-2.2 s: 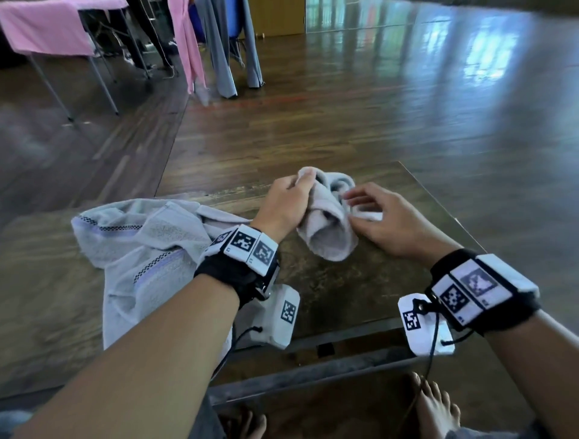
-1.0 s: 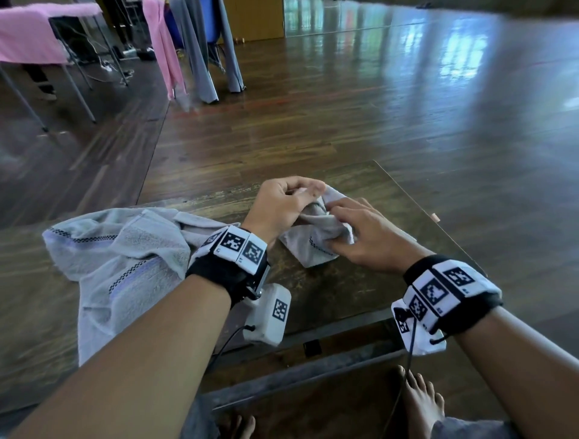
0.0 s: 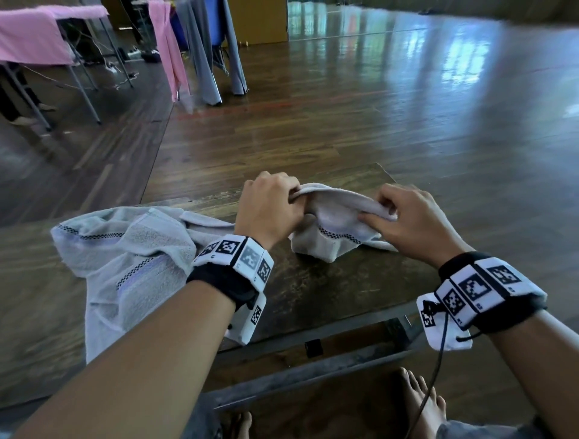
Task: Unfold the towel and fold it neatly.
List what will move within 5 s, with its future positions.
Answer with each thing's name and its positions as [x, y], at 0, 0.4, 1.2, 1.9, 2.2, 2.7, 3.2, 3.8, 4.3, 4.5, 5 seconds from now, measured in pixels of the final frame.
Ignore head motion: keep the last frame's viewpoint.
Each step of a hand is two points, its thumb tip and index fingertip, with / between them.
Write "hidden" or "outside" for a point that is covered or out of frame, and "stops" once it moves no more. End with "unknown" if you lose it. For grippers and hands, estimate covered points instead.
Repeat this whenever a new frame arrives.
light grey towel with checkered stripe: [335, 220] [333, 218] [338, 253] [302, 186] [283, 138] [286, 143] [293, 135] [308, 191] [325, 242] [330, 260] [324, 251]
left hand: [301, 196]/[299, 201] [244, 190]/[244, 206] [288, 224]/[275, 234] [269, 178]/[266, 196] [215, 141]/[219, 139] [217, 128]/[227, 119] [230, 118]/[243, 124] [257, 214]/[253, 226] [251, 252]/[244, 264] [249, 263]/[246, 274] [257, 254]/[241, 266]
right hand: [367, 214]/[380, 218] [402, 194]/[419, 195] [370, 217]/[369, 222] [316, 152]/[320, 160] [339, 117]/[336, 121] [348, 120]/[344, 118] [365, 107]/[360, 104] [384, 192]/[380, 193] [406, 240]/[410, 254] [406, 249]/[409, 262] [382, 249]/[383, 251]

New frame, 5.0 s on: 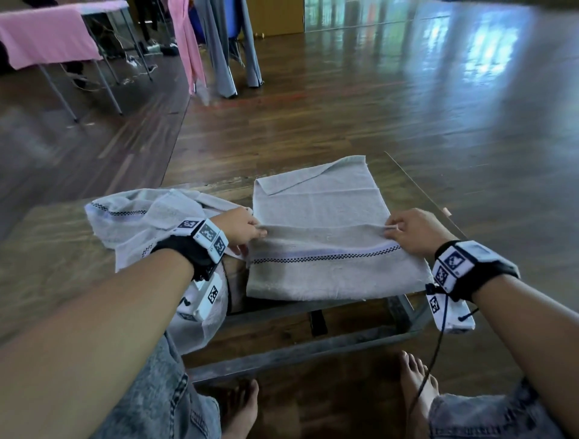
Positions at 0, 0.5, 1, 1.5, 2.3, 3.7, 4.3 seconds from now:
light grey towel with checkered stripe: [327, 231] [338, 263] [335, 237] [330, 237] [329, 226] stops
left hand: [266, 231]/[251, 241] [262, 262]/[254, 267] [276, 207]/[261, 216] [280, 205]/[267, 217] [261, 189]/[259, 188] [253, 199]/[253, 195] [250, 200]/[251, 195]
right hand: [383, 230]/[384, 233] [415, 267]/[418, 273] [397, 184]/[401, 196] [364, 191]/[363, 187] [393, 185]/[391, 182] [398, 188]/[396, 185] [395, 181]/[393, 180]

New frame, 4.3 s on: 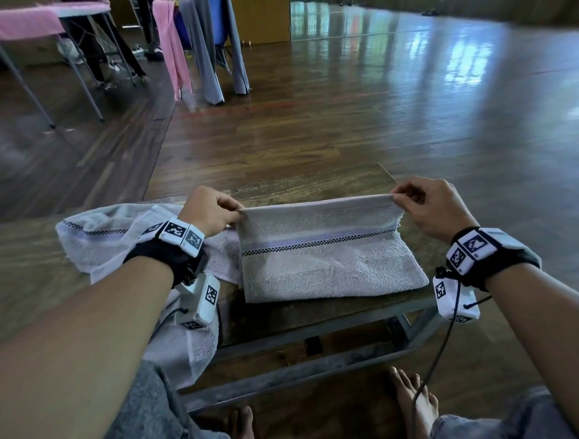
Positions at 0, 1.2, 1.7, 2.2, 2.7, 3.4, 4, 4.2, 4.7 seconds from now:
light grey towel with checkered stripe: [327, 249] [330, 255] [338, 149] [342, 228] [343, 256] [337, 253] [349, 274] [341, 239] [331, 231]
left hand: [241, 217]/[242, 213] [252, 225]/[253, 227] [250, 118]/[245, 119] [261, 245]/[262, 243] [266, 233]/[264, 234] [270, 231]/[268, 228] [274, 250]/[279, 240] [264, 208]/[272, 204] [258, 251]/[254, 238]
right hand: [394, 197]/[392, 197] [402, 210]/[401, 212] [444, 125]/[447, 123] [426, 238]/[429, 242] [413, 225]/[417, 232] [392, 223]/[396, 221] [408, 241]/[418, 245] [415, 207]/[420, 211] [409, 249]/[419, 242]

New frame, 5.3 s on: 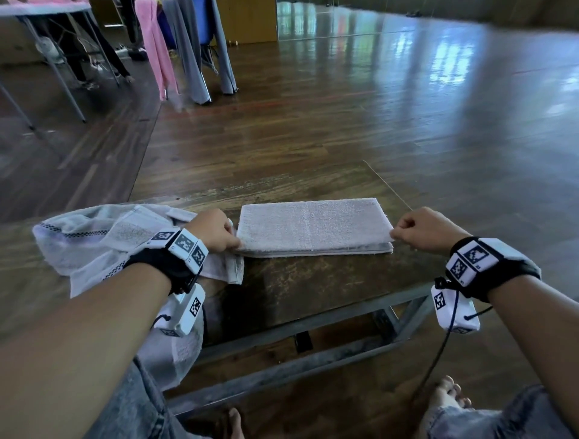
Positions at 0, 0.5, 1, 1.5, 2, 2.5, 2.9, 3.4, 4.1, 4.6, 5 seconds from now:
light grey towel with checkered stripe: [313, 227] [311, 230] [328, 251] [329, 249] [329, 252] [330, 250] [326, 240] [331, 243] [344, 241] [339, 233] [330, 249]
left hand: [237, 244]/[226, 249] [246, 255]/[236, 251] [323, 252]/[317, 216] [326, 267]/[316, 229] [306, 278]/[290, 227] [294, 235]/[291, 231] [273, 247]/[293, 246] [273, 263]/[304, 254] [328, 252]/[322, 246] [313, 218]/[307, 225] [305, 225]/[296, 235]
right hand: [392, 231]/[406, 242] [353, 248]/[346, 242] [323, 260]/[323, 234] [322, 272]/[331, 229] [346, 272]/[370, 226] [337, 274]/[335, 252] [355, 258]/[354, 228] [365, 282]/[347, 247] [366, 298]/[352, 252] [357, 249]/[370, 258] [352, 234]/[356, 236]

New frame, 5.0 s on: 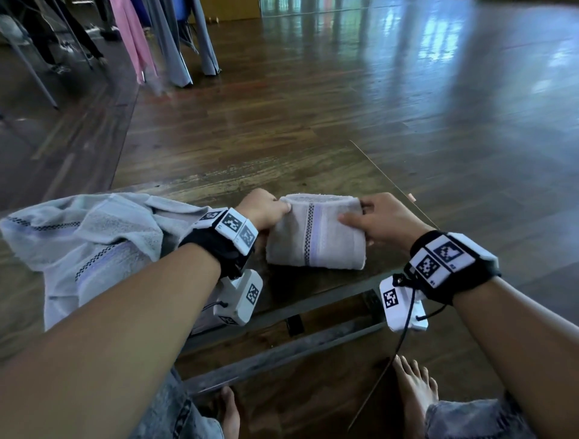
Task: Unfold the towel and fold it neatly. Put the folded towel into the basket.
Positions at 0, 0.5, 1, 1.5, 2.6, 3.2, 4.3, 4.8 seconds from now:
light grey towel with checkered stripe: [317, 232] [316, 228] [316, 225] [296, 227] [292, 231] [290, 233] [263, 258] hidden
left hand: [290, 208]/[282, 219] [295, 203]/[282, 209] [301, 197]/[282, 209] [299, 211]/[296, 204] [290, 243]/[288, 211] [289, 229]/[278, 207] [260, 241]/[252, 241] outside
right hand: [338, 216]/[342, 218] [338, 198]/[347, 200] [343, 193]/[352, 194] [325, 226]/[344, 250] [289, 249]/[292, 210] [295, 231]/[312, 207] [303, 236]/[324, 223] outside

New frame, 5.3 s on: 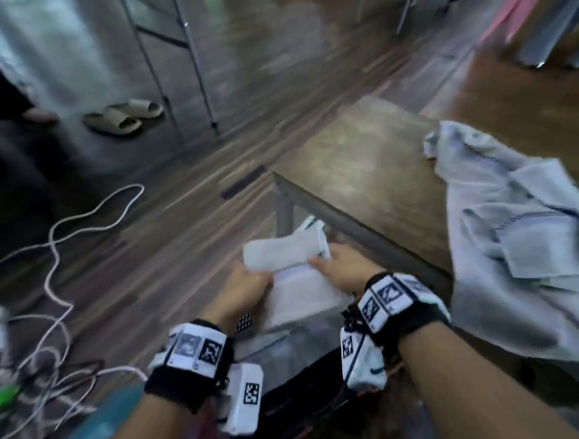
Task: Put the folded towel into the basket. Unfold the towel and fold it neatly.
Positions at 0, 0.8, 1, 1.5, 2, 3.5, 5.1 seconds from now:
light grey towel with checkered stripe: [291, 276] [271, 344] [272, 346] [269, 345] [278, 372] hidden hidden
light grey towel with checkered stripe: [516, 258] [516, 258] [516, 258] [516, 258] [516, 258] outside outside
left hand: [270, 278]/[274, 271] [256, 363]/[249, 353] [262, 362]/[258, 356] [263, 352]/[245, 347] [321, 253]/[322, 255] outside outside
right hand: [309, 255]/[310, 258] [310, 349]/[307, 338] [309, 356]/[309, 360] [313, 346]/[315, 354] [348, 209]/[350, 228] outside outside

